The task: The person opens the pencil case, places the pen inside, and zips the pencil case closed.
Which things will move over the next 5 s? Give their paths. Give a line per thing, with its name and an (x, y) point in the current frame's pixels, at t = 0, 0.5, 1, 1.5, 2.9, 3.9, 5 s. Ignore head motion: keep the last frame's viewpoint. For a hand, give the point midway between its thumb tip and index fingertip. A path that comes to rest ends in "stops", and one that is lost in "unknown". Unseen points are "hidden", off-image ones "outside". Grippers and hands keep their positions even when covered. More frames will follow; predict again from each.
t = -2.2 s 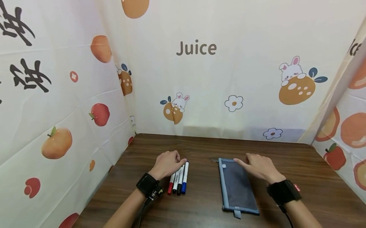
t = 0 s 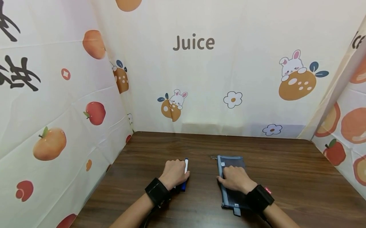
blue mesh pencil case: (236, 182) (236, 183) (235, 183) (235, 183) (228, 181) (225, 182) (225, 182)
blue-capped white marker: (185, 175) (187, 175) (188, 169) (193, 166) (214, 175) (215, 174) hidden
left hand: (185, 174) (186, 175) (186, 173) (194, 166) (216, 173) (217, 177) (223, 180)
right hand: (224, 182) (224, 181) (225, 181) (224, 181) (221, 177) (220, 174) (220, 174)

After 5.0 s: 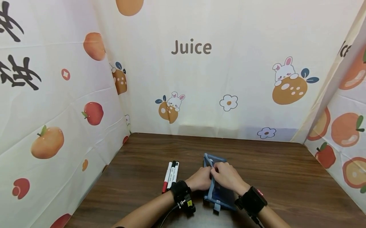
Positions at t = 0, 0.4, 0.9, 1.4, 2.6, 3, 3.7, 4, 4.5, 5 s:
black-capped white marker: (175, 176) (175, 176) (175, 176) (175, 176) (175, 176) (177, 177) (180, 176) (181, 176) (181, 174) (183, 167)
left hand: (218, 181) (218, 183) (215, 183) (205, 174) (174, 178) (177, 176) (178, 177) (179, 177) (179, 176) (183, 168)

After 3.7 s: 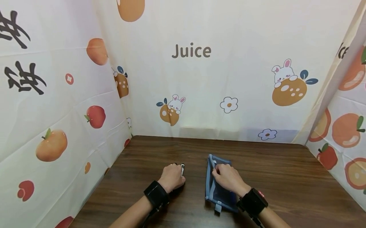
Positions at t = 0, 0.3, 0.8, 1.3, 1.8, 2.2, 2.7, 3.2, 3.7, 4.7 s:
black-capped white marker: (181, 177) (182, 177) (182, 176) (184, 168) (187, 166) (191, 169) (196, 172) (201, 174) (204, 175) (210, 177)
left hand: (180, 179) (180, 179) (180, 177) (184, 170) (188, 161) (192, 164) (197, 167) (203, 169) (206, 171) (212, 176)

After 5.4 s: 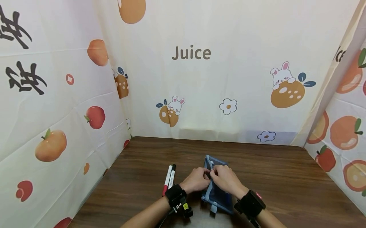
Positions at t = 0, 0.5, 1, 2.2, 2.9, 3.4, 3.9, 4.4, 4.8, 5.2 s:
left hand: (211, 180) (211, 184) (211, 185) (216, 187) (211, 180) (195, 174) (178, 173) (175, 175) stops

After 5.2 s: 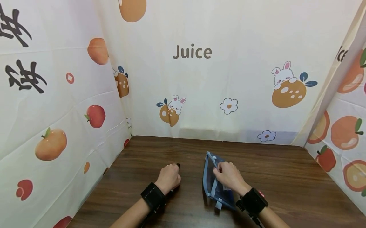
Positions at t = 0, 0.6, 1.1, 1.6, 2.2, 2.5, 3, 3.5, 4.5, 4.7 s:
black-capped white marker: (176, 176) (181, 171) (194, 172) (206, 174) (212, 176) (214, 175) (214, 175) hidden hidden hidden
left hand: (175, 175) (184, 168) (199, 168) (210, 172) (214, 176) (215, 176) (213, 178) (213, 175) (214, 176) (215, 178)

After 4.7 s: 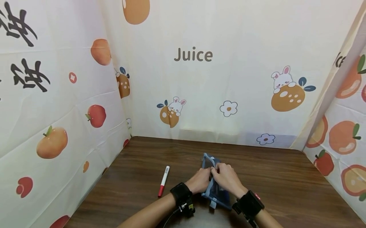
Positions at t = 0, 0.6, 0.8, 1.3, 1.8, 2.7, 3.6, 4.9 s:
red-capped white marker: (164, 181) (164, 181) (164, 181) (164, 181) (164, 181) (165, 180) (173, 175) (204, 179)
left hand: (214, 180) (213, 178) (211, 176) (192, 174) (168, 166) (166, 176) (178, 170) (209, 173)

